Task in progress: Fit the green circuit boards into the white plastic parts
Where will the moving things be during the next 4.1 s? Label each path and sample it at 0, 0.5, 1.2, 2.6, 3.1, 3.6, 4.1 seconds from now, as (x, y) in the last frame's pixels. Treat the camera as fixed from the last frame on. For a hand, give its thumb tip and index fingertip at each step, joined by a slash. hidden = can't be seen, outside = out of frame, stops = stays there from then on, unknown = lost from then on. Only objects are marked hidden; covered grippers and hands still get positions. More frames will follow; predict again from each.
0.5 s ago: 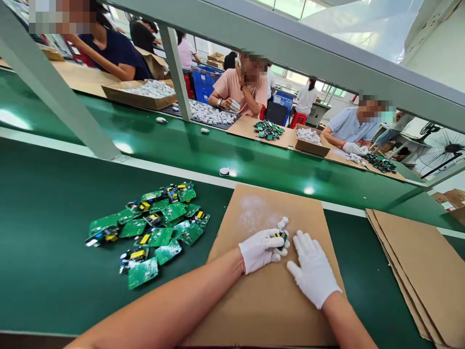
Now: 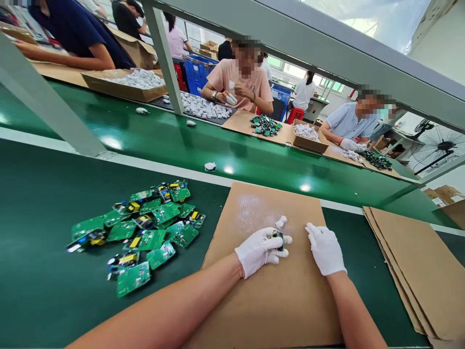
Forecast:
green circuit board: (278, 240) (270, 229) (276, 225) (274, 229) (281, 229) (280, 233) hidden
white plastic part: (288, 239) hidden hidden hidden hidden (278, 235) hidden
left hand: (287, 241)/(284, 235) (271, 218)/(277, 218) (277, 223)/(274, 214) (283, 231)/(281, 230) (282, 229)/(288, 226) (280, 229)/(285, 228) (284, 234)/(282, 238)
right hand: (310, 235)/(306, 224) (297, 229)/(293, 221) (289, 240)/(286, 234) (278, 239)/(283, 219) (280, 234)/(279, 221) (278, 243)/(283, 221) (278, 243)/(273, 229)

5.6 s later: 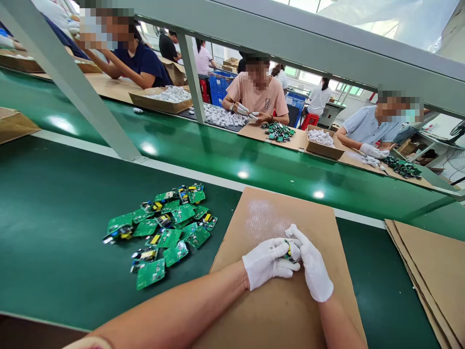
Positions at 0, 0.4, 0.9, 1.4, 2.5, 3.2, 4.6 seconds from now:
green circuit board: (289, 253) (290, 252) (293, 242) (292, 238) (296, 242) (293, 202) (183, 160)
white plastic part: (294, 251) (295, 249) hidden hidden hidden (293, 207) (183, 157)
left hand: (291, 246)/(296, 251) (292, 245)/(300, 248) (299, 254)/(304, 249) (297, 247)/(295, 254) (299, 249)/(303, 250) (286, 203)/(280, 192) (214, 225)/(218, 210)
right hand: (297, 245)/(290, 229) (297, 243)/(293, 227) (295, 242)/(285, 239) (295, 240)/(284, 237) (292, 245)/(283, 239) (291, 243)/(287, 234) (304, 236)/(303, 226)

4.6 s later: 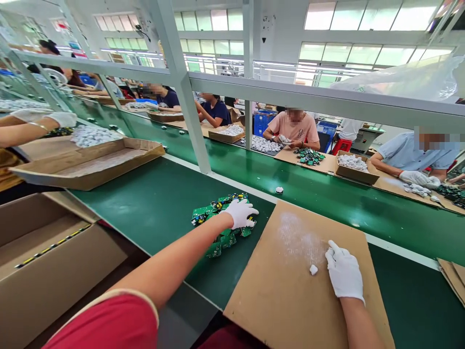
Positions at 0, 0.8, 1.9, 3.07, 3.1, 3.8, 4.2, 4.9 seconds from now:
green circuit board: (251, 219) (306, 242) (316, 263) (312, 240) stops
left hand: (254, 226)/(256, 216) (308, 233)/(305, 239) (320, 253)/(324, 261) (314, 240)/(317, 242) (315, 240)/(317, 242) (319, 245)/(321, 247) (319, 248)/(321, 252) (319, 246)/(320, 252)
right hand: (330, 253)/(329, 244) (336, 251)/(332, 250) (340, 268)/(341, 254) (326, 258)/(326, 253) (326, 259)/(326, 254) (325, 261)/(324, 253) (326, 262)/(324, 253) (323, 258)/(319, 250)

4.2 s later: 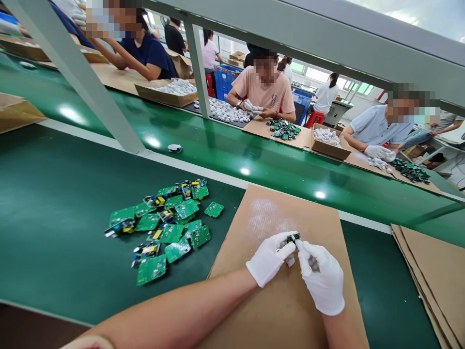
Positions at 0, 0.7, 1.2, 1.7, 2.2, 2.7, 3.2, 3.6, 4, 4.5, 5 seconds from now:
green circuit board: (291, 239) (292, 237) (292, 241) (296, 244) (297, 249) (296, 250) (299, 254) (298, 248) stops
white plastic part: (313, 263) hidden hidden (305, 256) (302, 248) (302, 251) (304, 258) hidden hidden hidden hidden
left hand: (299, 245)/(300, 246) (298, 242)/(300, 246) (303, 248)/(301, 252) (302, 248)/(302, 256) (301, 248)/(304, 254) (300, 250)/(303, 254) (308, 258)/(314, 254) (308, 260)/(310, 258) (303, 249)/(305, 261) (305, 251)/(302, 262) (308, 258)/(307, 263)
right hand: (305, 254)/(304, 246) (302, 251)/(298, 243) (300, 257)/(297, 248) (295, 252)/(296, 237) (305, 247)/(299, 233) (300, 249)/(297, 235) (310, 247)/(301, 231) (305, 247)/(294, 238) (302, 248)/(293, 238) (295, 255)/(292, 236) (305, 247)/(292, 239)

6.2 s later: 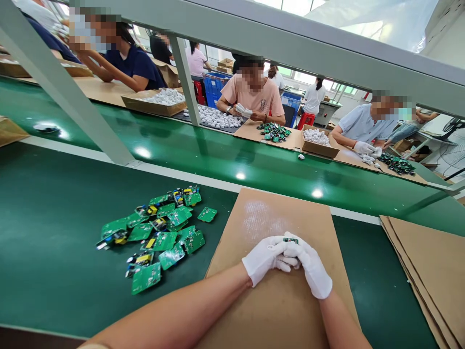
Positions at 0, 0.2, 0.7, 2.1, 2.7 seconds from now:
green circuit board: (291, 240) (292, 244) (293, 251) (290, 243) (292, 241)
left hand: (295, 244)/(295, 252) (297, 250)/(299, 249) (293, 247)/(297, 248) (296, 246)/(298, 249) (294, 246)/(296, 241)
right hand: (291, 245)/(284, 236) (293, 243)/(285, 237) (302, 240)/(288, 236) (291, 243)/(288, 232) (292, 246)/(290, 227)

